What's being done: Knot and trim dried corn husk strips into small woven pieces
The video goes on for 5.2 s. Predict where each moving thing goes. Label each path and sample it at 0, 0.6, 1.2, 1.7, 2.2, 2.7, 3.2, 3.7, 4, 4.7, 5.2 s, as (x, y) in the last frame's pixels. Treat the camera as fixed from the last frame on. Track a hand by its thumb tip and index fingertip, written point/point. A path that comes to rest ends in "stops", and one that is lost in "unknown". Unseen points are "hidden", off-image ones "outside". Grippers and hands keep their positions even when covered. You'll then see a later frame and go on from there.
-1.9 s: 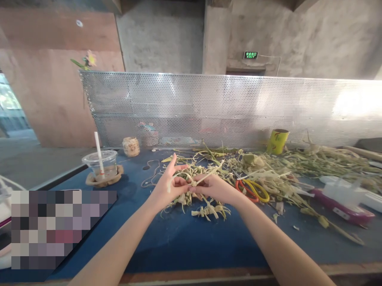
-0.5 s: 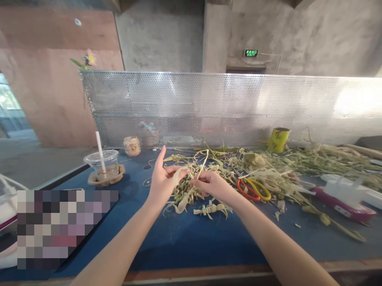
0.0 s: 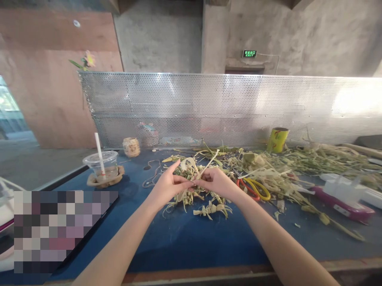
left hand: (195, 182)/(178, 160) (193, 182)/(175, 158) (198, 181)/(171, 156) (193, 180)/(167, 155) (193, 179)/(168, 157) (190, 174)/(160, 155) (193, 183)/(171, 155) (193, 184)/(169, 162) (184, 185)/(168, 160) (143, 186)/(134, 184) (189, 172)/(186, 152)
right hand: (193, 182)/(194, 185) (201, 168)/(200, 178) (197, 173)/(199, 178) (194, 186)/(197, 190) (195, 187)/(192, 179) (189, 183)/(190, 189) (193, 179)/(195, 179) (194, 175)/(195, 176) (197, 172)/(199, 175) (194, 177)/(197, 178) (196, 174)/(195, 173)

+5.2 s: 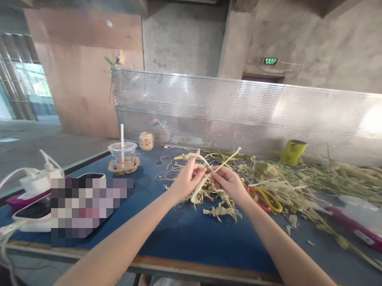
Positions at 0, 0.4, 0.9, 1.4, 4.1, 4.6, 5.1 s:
knotted pale corn husk strip: (211, 172) (206, 180) (201, 177) (197, 173) (194, 169) (195, 170) (191, 165)
left hand: (206, 170)/(203, 151) (207, 179)/(196, 154) (202, 177)/(202, 165) (201, 169)/(183, 153) (198, 166)/(195, 159) (197, 167)/(195, 158) (192, 163)/(178, 150)
right hand: (212, 174)/(209, 172) (207, 183)/(209, 176) (207, 185)/(206, 177) (209, 183)/(205, 186) unknown

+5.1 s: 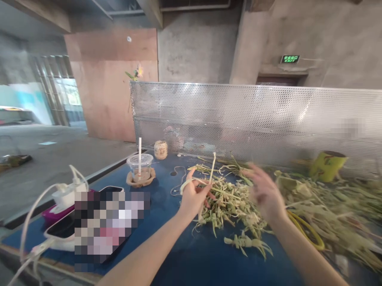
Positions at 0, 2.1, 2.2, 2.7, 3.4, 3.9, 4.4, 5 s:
knotted pale corn husk strip: (209, 185) hidden (212, 191) (214, 196) (225, 197) (223, 196) (222, 194) (225, 194)

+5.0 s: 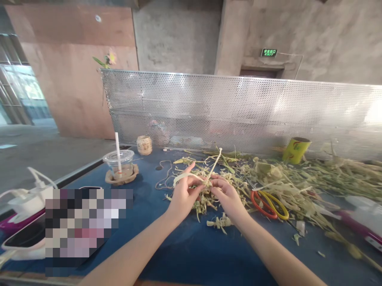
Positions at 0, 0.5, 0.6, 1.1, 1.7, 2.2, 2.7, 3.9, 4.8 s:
knotted pale corn husk strip: (207, 182) (206, 187) (206, 186) (206, 186) (204, 183) (194, 180) (193, 177) (193, 177) (202, 183)
left hand: (204, 184)/(196, 163) (203, 191)/(207, 182) (202, 190)/(207, 183) (201, 189)/(208, 184) (201, 188)/(204, 180) (194, 182)/(189, 166) (192, 180)/(184, 161) (190, 179)/(184, 160) (201, 183)/(190, 163)
right hand: (210, 186)/(207, 187) (211, 191)/(206, 192) (211, 190)/(207, 194) (208, 184)/(205, 189) (207, 191)/(208, 192) (231, 191)/(214, 173) (245, 169)/(240, 190) (225, 203)/(212, 167) (211, 189)/(206, 182)

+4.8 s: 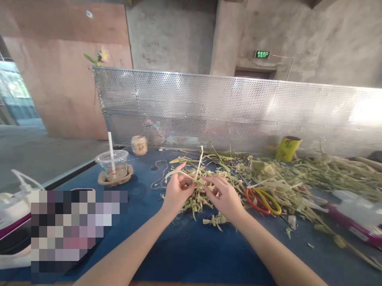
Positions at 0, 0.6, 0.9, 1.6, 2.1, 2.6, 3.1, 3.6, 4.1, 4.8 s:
left hand: (196, 182)/(185, 163) (200, 188)/(203, 186) (197, 187)/(202, 185) (198, 185)/(189, 164) (202, 186)/(192, 165) (201, 185)/(192, 169) (202, 185)/(191, 165) (199, 178)/(180, 160) (199, 179)/(184, 163) (201, 182)/(189, 164)
right hand: (206, 188)/(201, 181) (208, 190)/(205, 188) (205, 185)/(204, 189) (205, 189)/(202, 188) (208, 186)/(204, 187) (205, 184)/(205, 177) (209, 188)/(206, 186) (213, 185)/(211, 175) (212, 176)/(211, 180) (206, 183)/(211, 182)

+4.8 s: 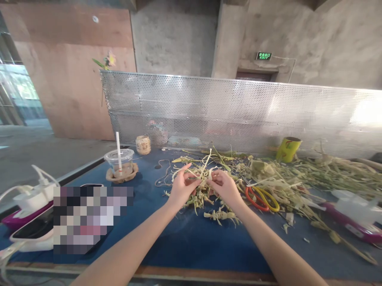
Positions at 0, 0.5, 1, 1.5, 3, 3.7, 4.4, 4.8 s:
left hand: (203, 178)/(192, 162) (203, 181)/(188, 165) (207, 187)/(194, 169) (201, 183)/(189, 170) (201, 183)/(198, 183) (204, 185)/(192, 171) (206, 186)/(189, 162) (205, 186)/(189, 165)
right hand: (208, 180)/(212, 179) (214, 182)/(209, 179) (218, 183)/(213, 184) (215, 185)/(203, 184) (208, 188)/(198, 185) (204, 186)/(211, 191) (206, 181)/(209, 183) (209, 179)/(211, 177)

